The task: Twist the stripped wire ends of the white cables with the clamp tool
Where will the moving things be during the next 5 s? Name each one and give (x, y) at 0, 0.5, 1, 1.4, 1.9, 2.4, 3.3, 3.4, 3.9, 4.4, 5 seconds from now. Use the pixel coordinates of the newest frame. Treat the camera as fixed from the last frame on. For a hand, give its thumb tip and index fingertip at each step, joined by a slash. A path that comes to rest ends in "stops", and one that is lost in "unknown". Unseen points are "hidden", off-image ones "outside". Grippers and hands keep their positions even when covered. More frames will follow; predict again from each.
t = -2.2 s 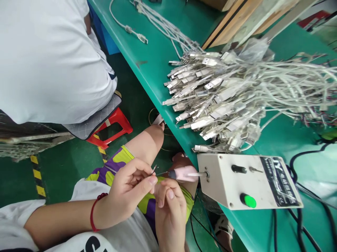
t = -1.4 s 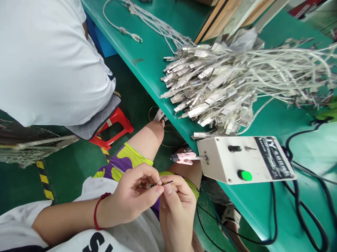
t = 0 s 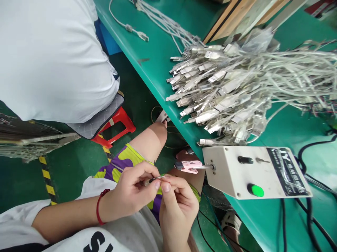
white cable with stripped wire ends: (153, 180) (154, 171) (159, 170) (159, 171) (157, 173) (157, 193) (164, 188) (164, 185) (164, 169) (167, 171) (162, 168)
left hand: (159, 180)/(156, 183) (161, 168)/(159, 172) (167, 169)/(165, 171) (168, 171)/(165, 173) (164, 174)/(164, 173) (164, 191)/(165, 196) (166, 187)/(167, 189) (166, 184)/(167, 186) (163, 167)/(168, 171) (167, 170)/(171, 172) (161, 169)/(165, 173)
right hand: (161, 181)/(159, 179) (200, 170)/(179, 167) (197, 171)/(187, 160) (199, 174)/(185, 157) (193, 188)/(182, 195) (170, 190)/(166, 186) (180, 177)/(170, 179) (185, 175)/(174, 186) (200, 171)/(187, 162) (202, 174)/(185, 161) (186, 179)/(172, 179)

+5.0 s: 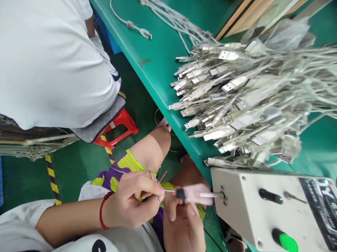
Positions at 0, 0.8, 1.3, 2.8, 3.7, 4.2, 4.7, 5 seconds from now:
white cable with stripped wire ends: (160, 190) (158, 213) (160, 208) (156, 192) (156, 202) (163, 194) stops
left hand: (160, 191)/(163, 198) (158, 215)/(161, 224) (160, 209)/(161, 218) (169, 196)/(166, 194) (165, 211)/(160, 206) (165, 203)/(161, 195) stops
right hand: (189, 202)/(173, 199) (167, 207)/(161, 207) (179, 207)/(167, 198) (192, 196)/(175, 186) (209, 209)/(192, 183) (206, 195)/(197, 183) (208, 202)/(191, 175) (188, 195)/(176, 184)

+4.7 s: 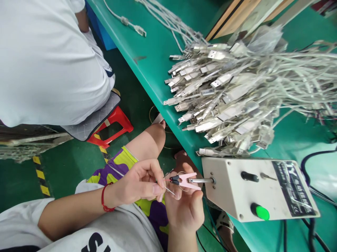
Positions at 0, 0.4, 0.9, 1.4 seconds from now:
white cable with stripped wire ends: (160, 184) (159, 184) (152, 185) (151, 202)
left hand: (162, 190)/(158, 185) (161, 190)/(158, 185) (152, 192)/(148, 188) (157, 214)/(149, 215)
right hand: (200, 188)/(185, 166) (182, 184)/(171, 176) (168, 195)/(158, 186) (162, 211)/(160, 202)

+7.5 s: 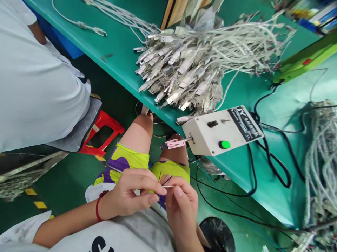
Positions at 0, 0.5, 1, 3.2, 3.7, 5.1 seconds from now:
white cable with stripped wire ends: (161, 185) (146, 167) (141, 156) (151, 158) (151, 173) outside
left hand: (160, 197)/(166, 194) (154, 168)/(154, 171) (153, 153)/(150, 155) (154, 153)/(155, 155) (156, 176)/(157, 178) (182, 62)/(182, 63)
right hand: (176, 185)/(165, 186) (184, 163)/(171, 156) (186, 143)/(171, 140) (163, 157)/(157, 165) (161, 173)/(157, 175) outside

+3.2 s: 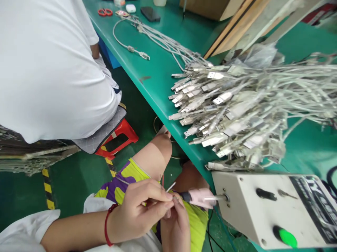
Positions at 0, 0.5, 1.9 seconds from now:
white cable with stripped wire ends: (163, 195) (161, 221) hidden
left hand: (171, 199)/(171, 204) (166, 231)/(168, 235) (239, 113)/(231, 105)
right hand: (176, 195)/(167, 201) (174, 228)/(167, 224) unknown

